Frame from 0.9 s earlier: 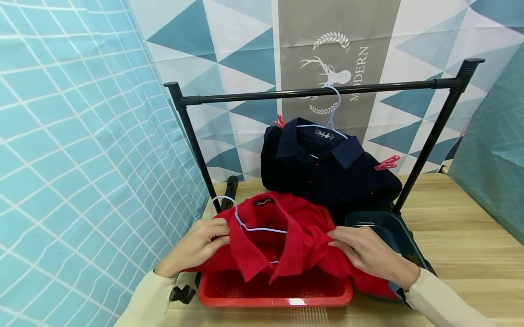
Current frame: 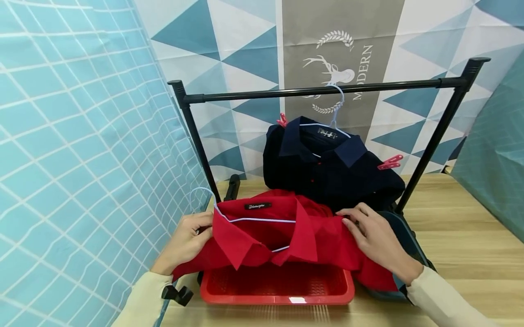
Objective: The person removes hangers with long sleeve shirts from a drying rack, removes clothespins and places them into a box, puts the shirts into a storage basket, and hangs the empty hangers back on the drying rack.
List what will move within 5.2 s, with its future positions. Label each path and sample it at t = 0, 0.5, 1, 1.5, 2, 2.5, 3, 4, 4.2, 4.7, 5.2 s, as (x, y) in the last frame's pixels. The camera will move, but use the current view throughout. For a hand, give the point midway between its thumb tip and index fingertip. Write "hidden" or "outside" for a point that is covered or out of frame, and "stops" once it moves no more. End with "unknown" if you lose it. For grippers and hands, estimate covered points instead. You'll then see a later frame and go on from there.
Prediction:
light blue wire hanger: (237, 220) (237, 220) (242, 210) (250, 218) (254, 223) (258, 222) (266, 217) (284, 203) (287, 202) (296, 198) (310, 194)
left hand: (215, 230) (210, 228) (210, 221) (216, 227) (221, 231) (222, 234) (222, 236) (220, 238) (220, 239) (221, 239) (222, 243)
right hand: (337, 223) (330, 231) (321, 242) (320, 223) (307, 236) (315, 231) (328, 228) (360, 221) (364, 221) (370, 220) (386, 217)

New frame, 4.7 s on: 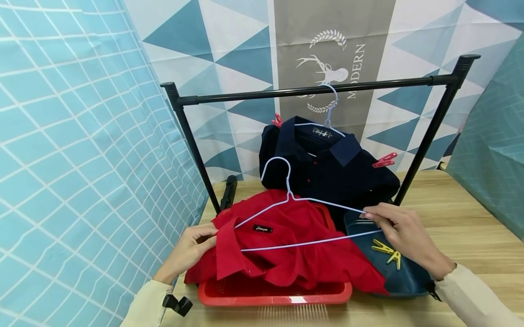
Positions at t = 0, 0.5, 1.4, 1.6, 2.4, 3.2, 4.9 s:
light blue wire hanger: (292, 198) (306, 194) (323, 178) (323, 178) (326, 177) (338, 172) hidden
left hand: (217, 241) (218, 245) (226, 255) (227, 259) (208, 250) (204, 263) (204, 263)
right hand: (366, 218) (381, 215) (398, 209) (397, 209) (399, 210) (411, 207) unknown

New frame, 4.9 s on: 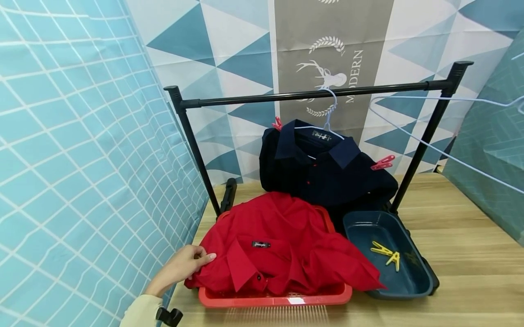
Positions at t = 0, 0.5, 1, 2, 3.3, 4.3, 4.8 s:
red long-sleeve shirt: (282, 245) (282, 245) (282, 245) (282, 245) (278, 243) (275, 244) (273, 226)
left hand: (205, 264) (205, 263) (205, 264) (201, 263) (236, 266) (236, 214) (222, 210)

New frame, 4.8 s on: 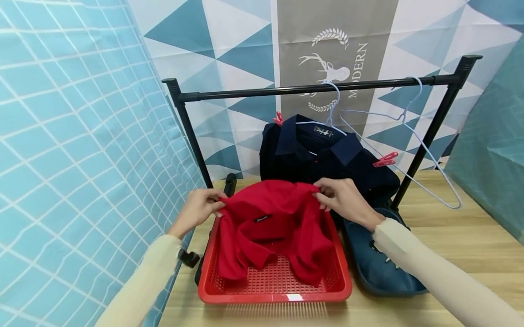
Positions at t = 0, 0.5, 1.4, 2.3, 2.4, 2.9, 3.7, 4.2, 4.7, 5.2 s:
red long-sleeve shirt: (273, 223) (269, 238) (272, 240) (274, 259) (274, 259) (275, 256) (272, 260) stops
left hand: (222, 206) (222, 277) (246, 244) (229, 285) (229, 285) (231, 262) (204, 249) (205, 254) stops
right hand: (310, 198) (325, 280) (291, 222) (318, 275) (318, 275) (318, 265) (341, 228) (363, 211) (401, 181) (388, 179)

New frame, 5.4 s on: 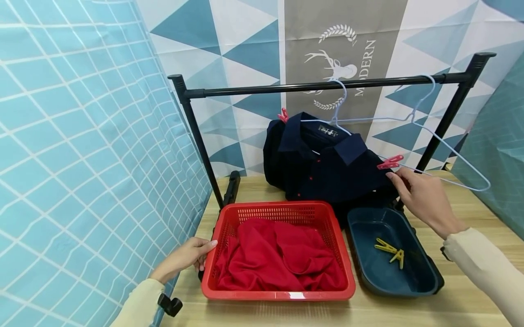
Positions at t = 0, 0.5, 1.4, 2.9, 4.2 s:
navy long-sleeve shirt: (330, 169) (330, 166) (316, 163) (289, 235) (292, 242)
light blue wire hanger: (335, 121) (332, 117) (311, 97) (277, 201) (274, 218)
pink clothespin: (390, 163) (393, 157) (393, 141) (361, 216) (343, 228)
pink clothespin: (283, 115) (282, 114) (247, 101) (205, 231) (220, 241)
left hand: (211, 252) (210, 252) (209, 253) (199, 247) (200, 267)
right hand: (392, 182) (393, 171) (390, 157) (364, 231) (346, 242)

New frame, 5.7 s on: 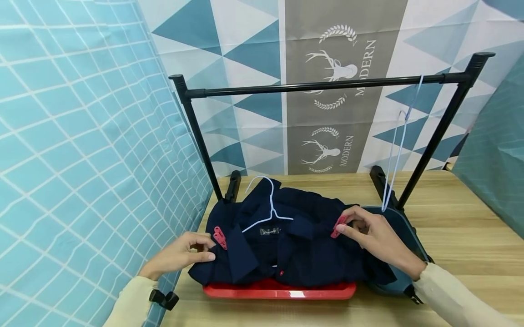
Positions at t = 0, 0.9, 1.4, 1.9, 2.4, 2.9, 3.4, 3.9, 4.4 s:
pink clothespin: (339, 226) (338, 227) (341, 227) (341, 220) (350, 220) (363, 220) (374, 221) (387, 219) (392, 221)
right hand: (337, 226) (337, 228) (342, 224) (340, 220) (350, 218) (363, 219) (373, 220) (385, 221) (385, 228)

